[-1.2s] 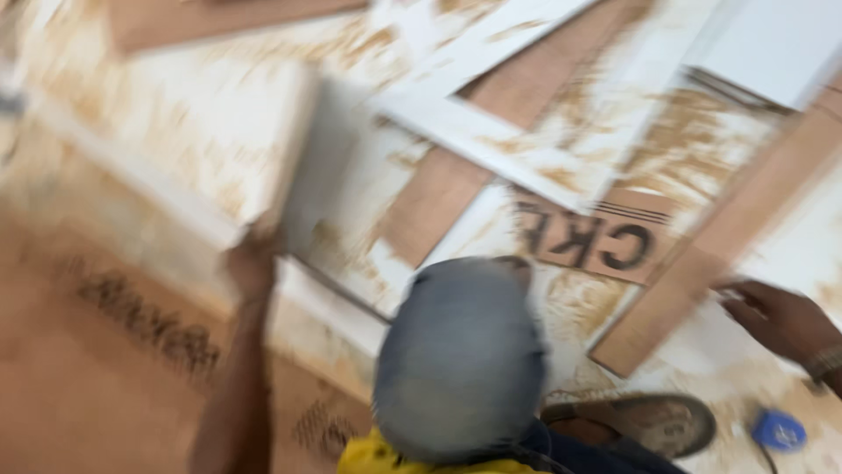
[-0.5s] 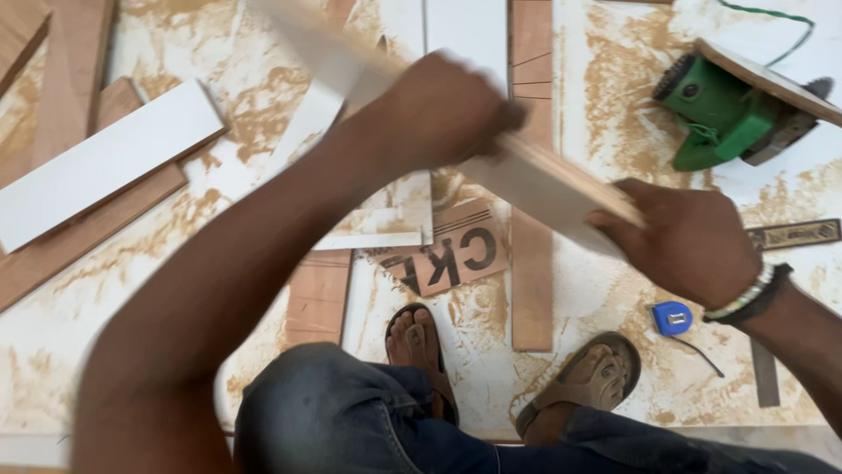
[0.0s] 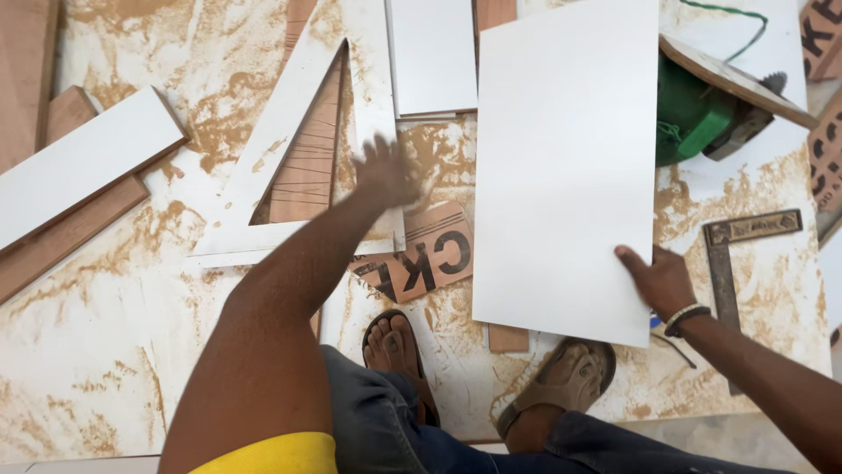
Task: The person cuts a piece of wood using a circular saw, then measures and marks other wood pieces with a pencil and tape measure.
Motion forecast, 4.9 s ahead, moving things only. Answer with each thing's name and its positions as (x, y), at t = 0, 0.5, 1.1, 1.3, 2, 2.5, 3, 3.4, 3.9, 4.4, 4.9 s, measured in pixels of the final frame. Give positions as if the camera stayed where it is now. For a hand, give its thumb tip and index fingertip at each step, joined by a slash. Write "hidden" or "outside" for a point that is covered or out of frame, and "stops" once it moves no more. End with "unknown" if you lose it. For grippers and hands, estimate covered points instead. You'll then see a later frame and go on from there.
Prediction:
large plywood panel with one white face: (566, 169) (539, 150) (553, 163) (549, 151) (551, 137) (566, 134) (593, 159) (628, 171) (518, 181) (516, 183) (514, 192)
small white laminated board: (433, 46) (433, 46) (437, 51) (430, 56) hidden hidden hidden (406, 28) (406, 28) hidden hidden
white triangular wooden frame: (313, 158) (313, 158) (313, 158) (317, 149) (284, 157) stops
left hand: (423, 181)/(397, 134) (423, 152)/(397, 101) (422, 113)/(403, 66) (397, 84)/(364, 54) (489, 176)/(456, 150) (500, 169)/(482, 182) (597, 251)/(583, 189) (507, 190)/(482, 188) (466, 184)/(445, 192) (455, 196)/(440, 193) (455, 195)/(441, 196)
right hand: (620, 251)/(629, 269) (584, 232)/(606, 225) (590, 253)/(601, 267) (579, 236)/(594, 245) (580, 228)/(625, 259) (597, 238)/(623, 266) (599, 171)/(605, 163) (683, 189)/(679, 176) (574, 198)/(574, 205) (576, 196)/(583, 196) (573, 191)/(582, 177)

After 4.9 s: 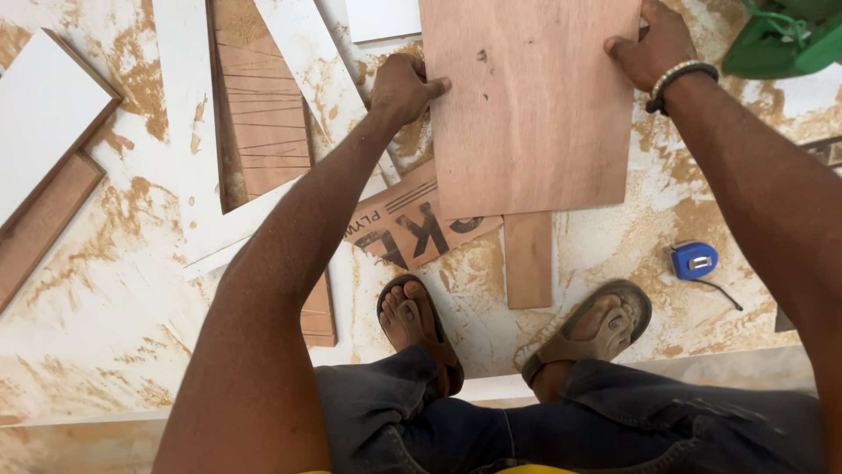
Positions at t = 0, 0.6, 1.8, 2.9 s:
large plywood panel with one white face: (529, 59) (529, 58) (518, 49) (519, 20)
blue tape measure: (693, 261) (693, 261) (690, 234) (543, 191)
left hand: (449, 81)/(432, 85) (449, 98)/(432, 96) (444, 109)/(423, 106) (519, 159)/(502, 170)
right hand: (612, 42)/(626, 15) (612, 46)/(633, 9) (662, 220)/(694, 198) (522, 186)/(522, 159)

